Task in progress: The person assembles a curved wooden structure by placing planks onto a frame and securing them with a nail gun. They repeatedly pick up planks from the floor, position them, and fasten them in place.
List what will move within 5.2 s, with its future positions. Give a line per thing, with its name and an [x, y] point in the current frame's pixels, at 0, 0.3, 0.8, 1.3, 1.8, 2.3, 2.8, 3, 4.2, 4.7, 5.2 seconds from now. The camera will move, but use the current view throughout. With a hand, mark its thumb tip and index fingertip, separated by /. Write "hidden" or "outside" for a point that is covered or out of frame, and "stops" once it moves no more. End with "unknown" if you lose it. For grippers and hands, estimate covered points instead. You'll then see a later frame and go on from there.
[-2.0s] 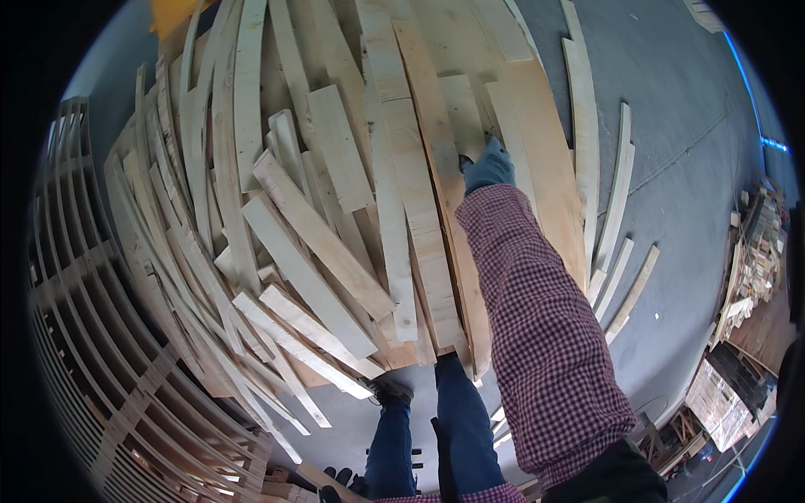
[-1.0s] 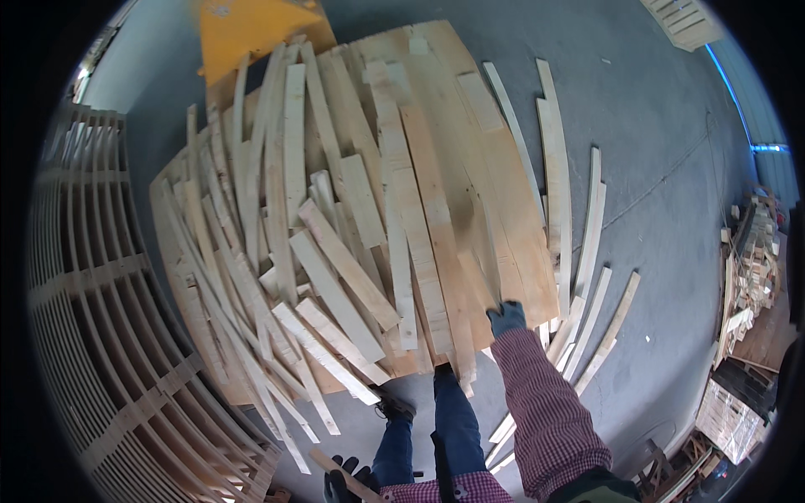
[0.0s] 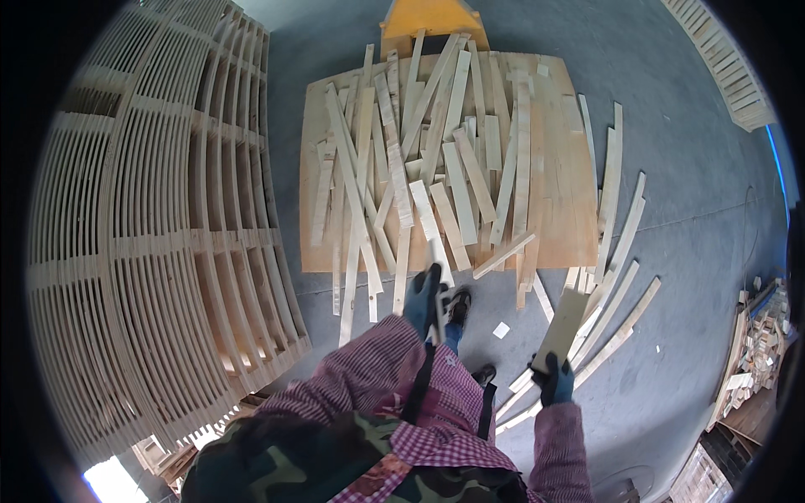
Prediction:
short wide wooden plank: [561, 329] [534, 412] outside outside outside outside outside outside stops
short wooden slat: [436, 296] [484, 244] hidden hidden hidden hidden hidden hidden hidden hidden hidden
left hand: [438, 264]/[435, 272] [502, 281]/[477, 262] outside outside outside outside outside outside outside stops
right hand: [553, 353]/[548, 349] [537, 433]/[529, 426] outside outside outside outside outside outside outside outside outside

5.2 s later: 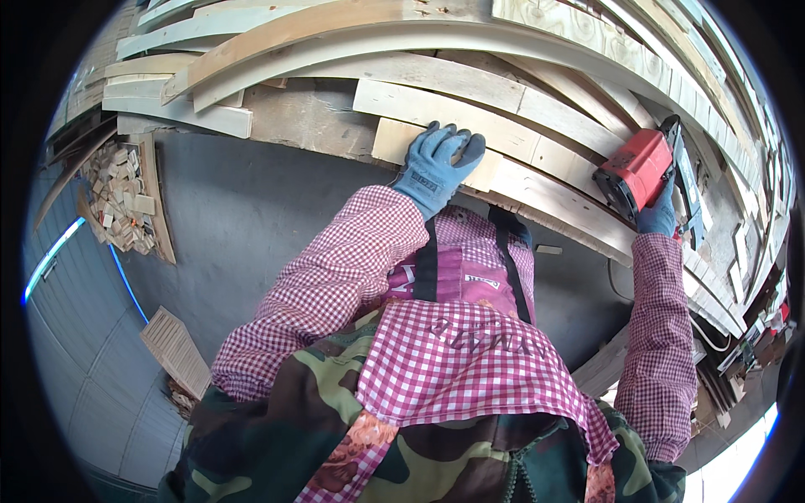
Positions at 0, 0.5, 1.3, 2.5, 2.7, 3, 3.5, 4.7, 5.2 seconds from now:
short wide wooden plank: [436, 153] [441, 148] [443, 150] [442, 145] [446, 145] [447, 140] [449, 134] [449, 141] [445, 143]
red pneumatic nail gun: [642, 174] [700, 221] [579, 208] [567, 223] [567, 221] [570, 213] [562, 215] [573, 245] [618, 297]
long layered wooden beam: [579, 214] [579, 214] [579, 214] [579, 214] [579, 214] [579, 214] [579, 214] [579, 214] [565, 201]
left hand: [458, 170]/[482, 144] [461, 161]/[486, 140] [450, 163]/[446, 111] [400, 135]/[380, 125] [404, 137]/[385, 125] [411, 135]/[385, 122] [408, 130]/[389, 122] [404, 128]/[384, 119] [407, 122]/[403, 133]
right hand: [639, 197]/[671, 173] [685, 231]/[680, 215] [559, 245]/[558, 239] [557, 259]/[559, 233] [553, 253]/[557, 224] [554, 254]/[559, 224] [542, 245]/[544, 215] [546, 279]/[577, 232] [592, 324]/[616, 302]

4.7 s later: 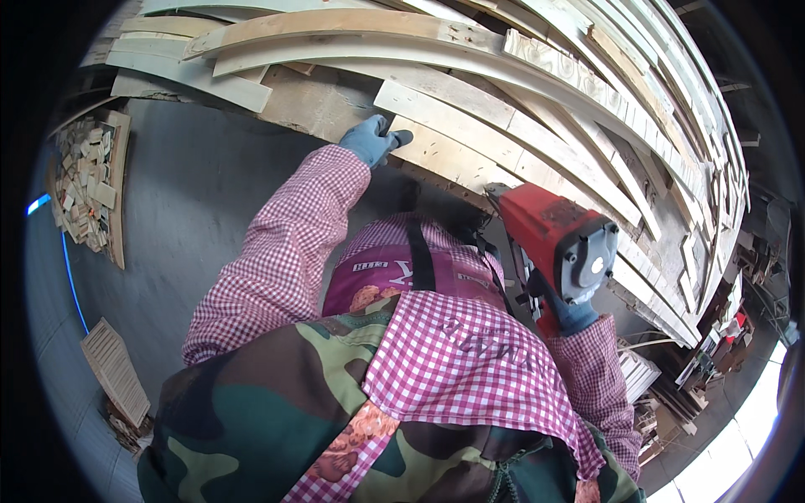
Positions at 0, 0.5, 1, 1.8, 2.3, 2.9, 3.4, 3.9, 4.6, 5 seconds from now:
short wide wooden plank: [441, 155] [439, 154] [431, 169] [420, 172] [407, 141] [412, 151] [414, 155] [399, 158] [409, 168] [425, 175]
red pneumatic nail gun: [553, 239] [593, 293] [575, 280] [570, 300] [576, 307] [593, 308] [607, 303] [602, 306] [589, 314] [604, 296]
long layered wooden beam: [623, 273] [541, 217] [524, 215] [561, 242] [603, 252] [590, 260] [589, 254] [577, 242] [554, 242] [552, 237]
left hand: [406, 136]/[384, 128] [411, 129]/[401, 142] [393, 127]/[380, 147] [388, 154]/[374, 150] [367, 158]/[375, 122] [435, 150]/[435, 117] [451, 147]/[443, 117] [413, 140]/[394, 116] [351, 132]/[352, 135] [382, 185]/[380, 189]
right hand: [535, 266]/[558, 225] [571, 316]/[588, 297] [563, 306]/[577, 287] [543, 313]/[549, 294] [549, 317]/[556, 303] [569, 311]/[566, 308] [581, 305]/[575, 302] [579, 307]/[575, 303] [561, 323]/[573, 315] [583, 318]/[592, 304]

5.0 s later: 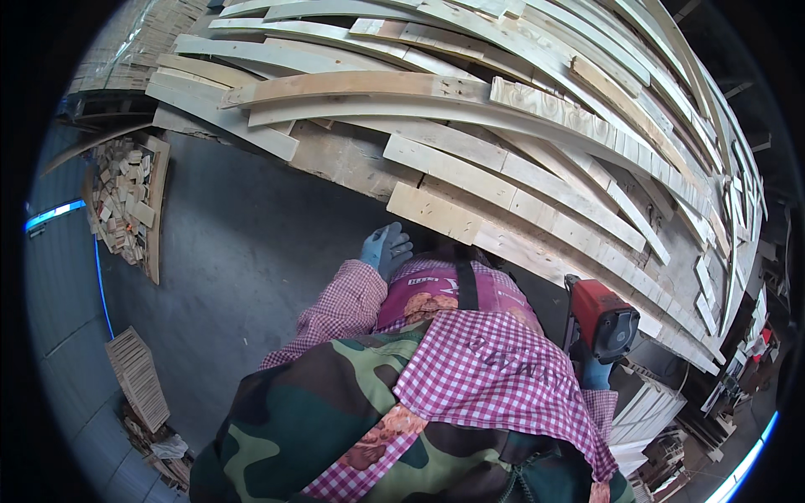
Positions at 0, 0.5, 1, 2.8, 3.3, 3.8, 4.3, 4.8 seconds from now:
short wide wooden plank: [434, 214] [419, 213] [402, 213] hidden hidden hidden hidden hidden
red pneumatic nail gun: [600, 319] [581, 328] [645, 330] [673, 178] stops
long layered wooden beam: [553, 267] [557, 272] [557, 277] [515, 265] [592, 330] [582, 383] [517, 378] [417, 314]
left hand: [395, 223]/[395, 227] [435, 201]/[445, 207] [433, 198]/[433, 208] [373, 230]/[384, 179] [455, 260]/[499, 229] [440, 341]/[471, 287] [405, 434]/[431, 373] [374, 401]/[378, 314]
right hand: [584, 343]/[594, 329] [560, 355]/[571, 335] [620, 362]/[625, 352] [654, 329]/[649, 317] [519, 284]/[504, 266] [511, 333]/[474, 328] [553, 364]/[542, 357] [566, 335]/[558, 323]

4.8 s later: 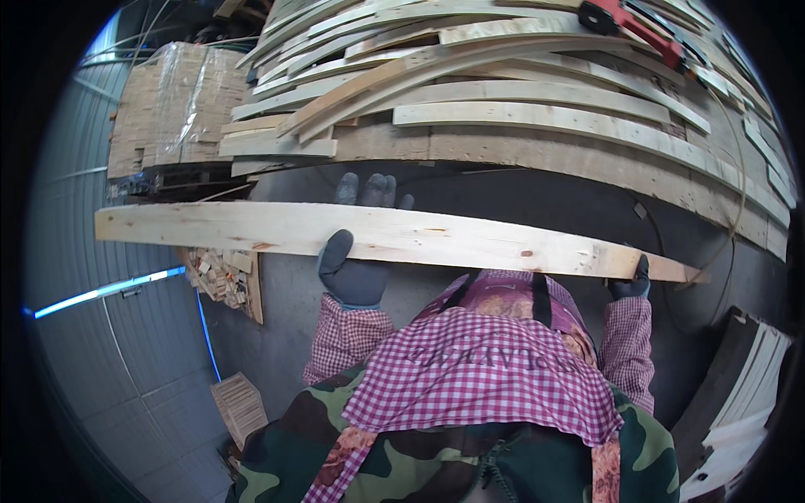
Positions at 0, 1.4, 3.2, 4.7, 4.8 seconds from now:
short wide wooden plank: hidden [234, 261] [280, 267] hidden hidden
long layered wooden beam: [453, 241] [403, 269] [485, 266] [458, 270] [464, 265]
left hand: [343, 234]/[355, 176] [148, 260]/[151, 211] [241, 258]/[244, 226] [433, 304]/[468, 245] [428, 305]/[462, 247]
right hand: [643, 256]/[630, 246] [511, 283]/[519, 269] [601, 280]/[613, 247] unknown

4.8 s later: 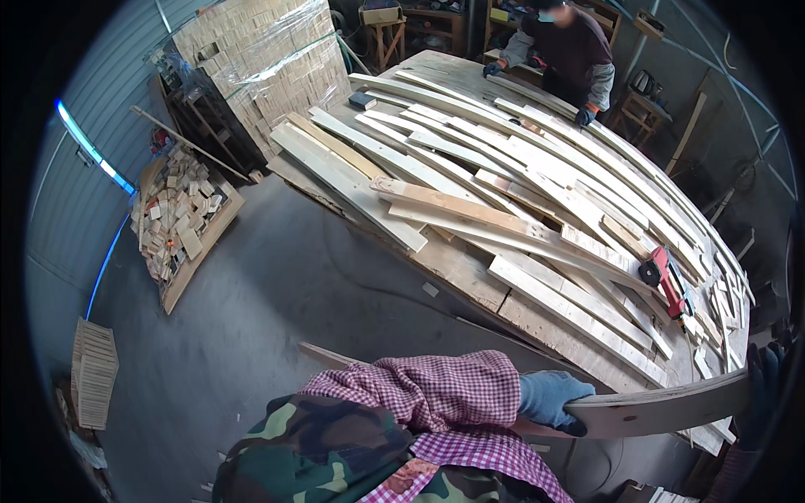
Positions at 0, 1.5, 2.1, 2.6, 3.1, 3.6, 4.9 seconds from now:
long layered wooden beam: [594, 416] [585, 351] [574, 345] [590, 332] [594, 327] [614, 352] [540, 335]
left hand: [584, 436]/[590, 405] [537, 338]/[558, 300] [518, 319]/[533, 295] [540, 309]/[541, 290] [529, 302]/[542, 276] [557, 340]/[576, 297] [508, 308]/[498, 313]
right hand: [745, 378]/[754, 351] [592, 373]/[604, 353] [589, 354]/[591, 341] [597, 348]/[608, 329] [602, 343]/[612, 324] [631, 371]/[641, 351] [639, 391]/[638, 397]

